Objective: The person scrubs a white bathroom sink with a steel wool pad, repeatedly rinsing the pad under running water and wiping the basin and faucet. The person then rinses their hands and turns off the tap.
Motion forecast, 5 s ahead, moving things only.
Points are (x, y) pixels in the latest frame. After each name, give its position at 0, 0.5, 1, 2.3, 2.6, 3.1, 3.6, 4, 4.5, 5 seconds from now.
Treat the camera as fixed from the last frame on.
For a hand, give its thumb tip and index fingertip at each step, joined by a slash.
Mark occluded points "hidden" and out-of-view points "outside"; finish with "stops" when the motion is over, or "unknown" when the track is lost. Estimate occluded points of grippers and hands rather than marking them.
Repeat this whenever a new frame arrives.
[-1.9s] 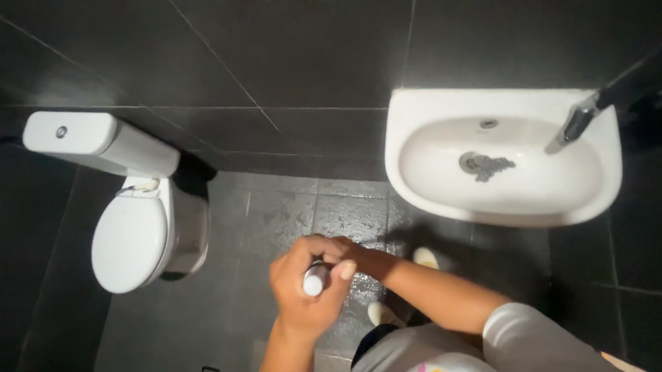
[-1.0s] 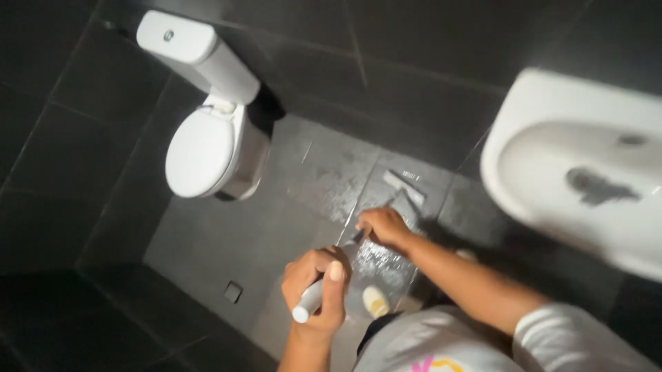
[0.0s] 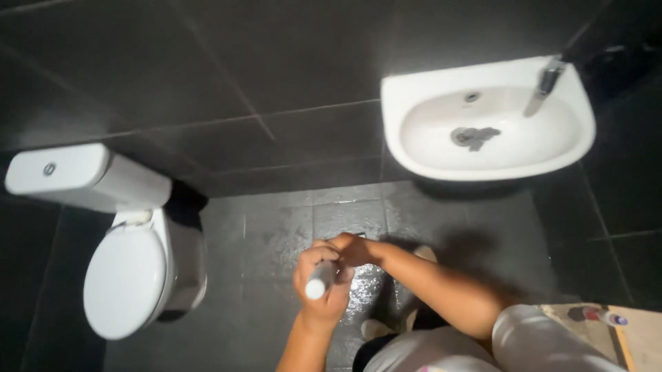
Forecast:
long-handled floor brush with white grip: (327, 272) (365, 130) (367, 110) (365, 87) (369, 96) (368, 103) stops
grey steel wool pad: (479, 136) (479, 136) (479, 136) (416, 186) (396, 166) (418, 149) (466, 141) (441, 141) (479, 85) (438, 88)
left hand: (347, 260)/(331, 253) (354, 84)/(344, 89) (357, 53)/(343, 59) (386, 113)/(372, 78) (390, 133)/(372, 100) (392, 144)/(368, 112) (386, 155)/(368, 128) (387, 143)/(361, 126) (383, 144)/(364, 125) (418, 153)/(400, 123)
right hand: (332, 270)/(313, 256) (566, 85)/(569, 78) (543, 79)/(540, 80) (423, 194)/(423, 191) (401, 183)/(404, 181) (413, 162)/(417, 157) (433, 147)/(438, 140) (432, 153)/(434, 145) (472, 88)/(472, 95) (424, 110)/(421, 99)

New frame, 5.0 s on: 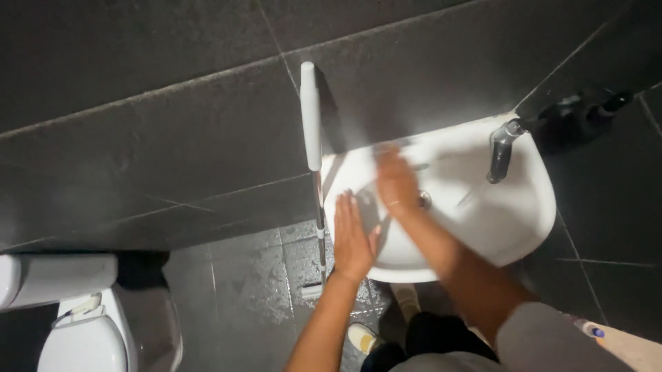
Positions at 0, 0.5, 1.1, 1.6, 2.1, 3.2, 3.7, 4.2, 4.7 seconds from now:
grey steel wool pad: (391, 151) (347, 172) (411, 144) (407, 142) (443, 139) (449, 235) (479, 209) (427, 252) (379, 224)
left hand: (377, 229)/(353, 199) (368, 207)/(341, 178) (369, 217)/(337, 183) (365, 220)/(339, 188) (362, 219)/(336, 188) (384, 238)/(355, 206) stops
right hand: (380, 169)/(376, 156) (346, 199)/(343, 179) (391, 170)/(393, 146) (408, 167)/(421, 144) (428, 161)/(435, 138) (442, 249)/(444, 243) (450, 223)/(452, 208) (432, 253)/(429, 238) (386, 250)/(382, 227)

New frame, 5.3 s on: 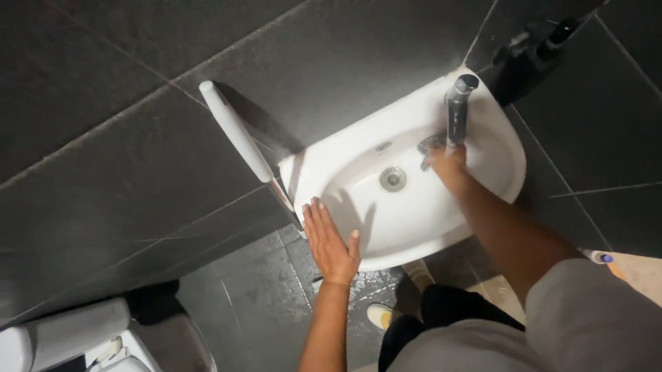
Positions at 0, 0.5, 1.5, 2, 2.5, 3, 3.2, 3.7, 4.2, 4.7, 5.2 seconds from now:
long-handled floor brush with white grip: (281, 196) (281, 196) (281, 196) (273, 184) (282, 183) (285, 176) (290, 188) stops
grey steel wool pad: (431, 147) (373, 153) (316, 154) (322, 197) (341, 177) (349, 146) (364, 142) (423, 108) (379, 123) (390, 148) (397, 167)
left hand: (356, 227)/(320, 203) (329, 245)/(305, 226) (328, 250)/(303, 229) (336, 206)/(298, 189) (328, 201)/(295, 183) (332, 207)/(299, 187) (350, 207)/(316, 186) (357, 201)/(330, 173) (353, 202)/(324, 174) (347, 199)/(319, 172) (354, 205)/(325, 175)
right hand: (433, 151)/(438, 143) (366, 161)/(371, 154) (321, 157)/(324, 155) (331, 188)/(325, 182) (342, 192)/(340, 188) (353, 164)/(342, 146) (370, 154)/(366, 137) (418, 134)/(416, 111) (380, 136)/(373, 122) (437, 150)/(419, 135) (399, 156)/(412, 147)

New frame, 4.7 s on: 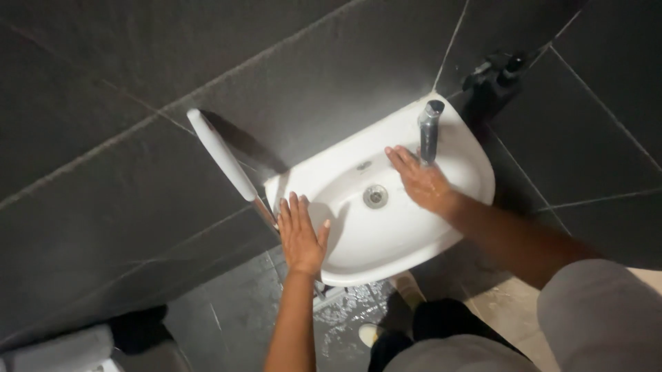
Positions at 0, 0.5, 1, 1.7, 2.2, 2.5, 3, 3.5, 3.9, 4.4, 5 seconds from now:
grey steel wool pad: (371, 172) (380, 189) (421, 161) (413, 213) (407, 258) (395, 255) (377, 251) (359, 247) (346, 273) (312, 243) (350, 238)
left hand: (327, 221)/(300, 195) (333, 227)/(305, 199) (331, 230)/(304, 200) (334, 223)/(306, 197) (416, 197)/(409, 184) (425, 166)/(424, 177) (419, 188)/(407, 183) (389, 289)/(367, 272) (308, 265)/(299, 253) (275, 280)/(303, 244) (355, 225)/(330, 204)
right hand: (413, 174)/(396, 159) (382, 179)/(394, 170) (386, 176)/(401, 168) (329, 245)/(334, 227) (388, 240)/(386, 222) (418, 214)/(417, 199) (401, 248)/(395, 237) (371, 243)/(365, 233) (347, 268)/(336, 263) (318, 245)/(308, 244) (340, 262)/(336, 246)

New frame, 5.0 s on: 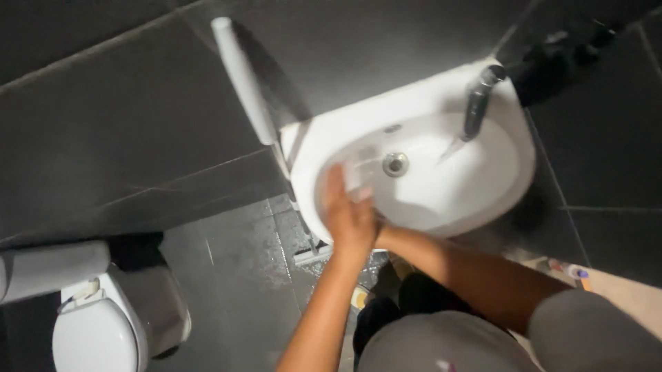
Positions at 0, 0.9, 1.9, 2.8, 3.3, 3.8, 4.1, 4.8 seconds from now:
grey steel wool pad: (353, 207) (402, 206) (439, 198) (477, 164) (460, 159) (436, 167) (424, 171) (394, 182)
chrome faucet lever: (492, 75) (479, 82) (461, 88) stops
left hand: (363, 194)/(339, 170) (475, 88)/(492, 72) (382, 250)/(366, 224) (368, 236)/(359, 222) (363, 250)/(356, 234) (364, 251)/(356, 235) (366, 251)/(359, 235) (374, 249)/(366, 232)
right hand: (340, 230)/(337, 213) (400, 228)/(391, 211) (421, 223)/(417, 208) (453, 193)/(458, 167) (444, 194)/(450, 179) (424, 193)/(424, 159) (394, 230)/(395, 219) (380, 211)/(384, 175)

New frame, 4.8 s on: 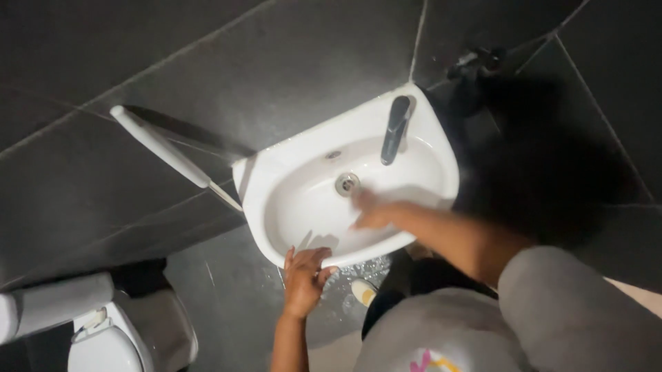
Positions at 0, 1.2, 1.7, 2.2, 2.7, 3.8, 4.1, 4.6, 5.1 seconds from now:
grey steel wool pad: (361, 198) (412, 200) (395, 213) (308, 249) (274, 158) (315, 135) (260, 154) (232, 182) (250, 202)
left hand: (336, 270)/(329, 254) (339, 271)/(313, 237) (298, 249)/(257, 242) (250, 244)/(264, 224) (264, 228)/(260, 225) (267, 226)/(260, 224) (266, 228)/(259, 225) (264, 231)/(260, 224) (262, 233)/(258, 224)
right hand: (349, 229)/(353, 192) (411, 230)/(414, 217) (387, 234)/(394, 229) (321, 250)/(306, 242) (280, 175)/(266, 162) (315, 140)/(312, 138) (268, 167)/(255, 160) (245, 198)/(230, 193) (264, 209)/(251, 207)

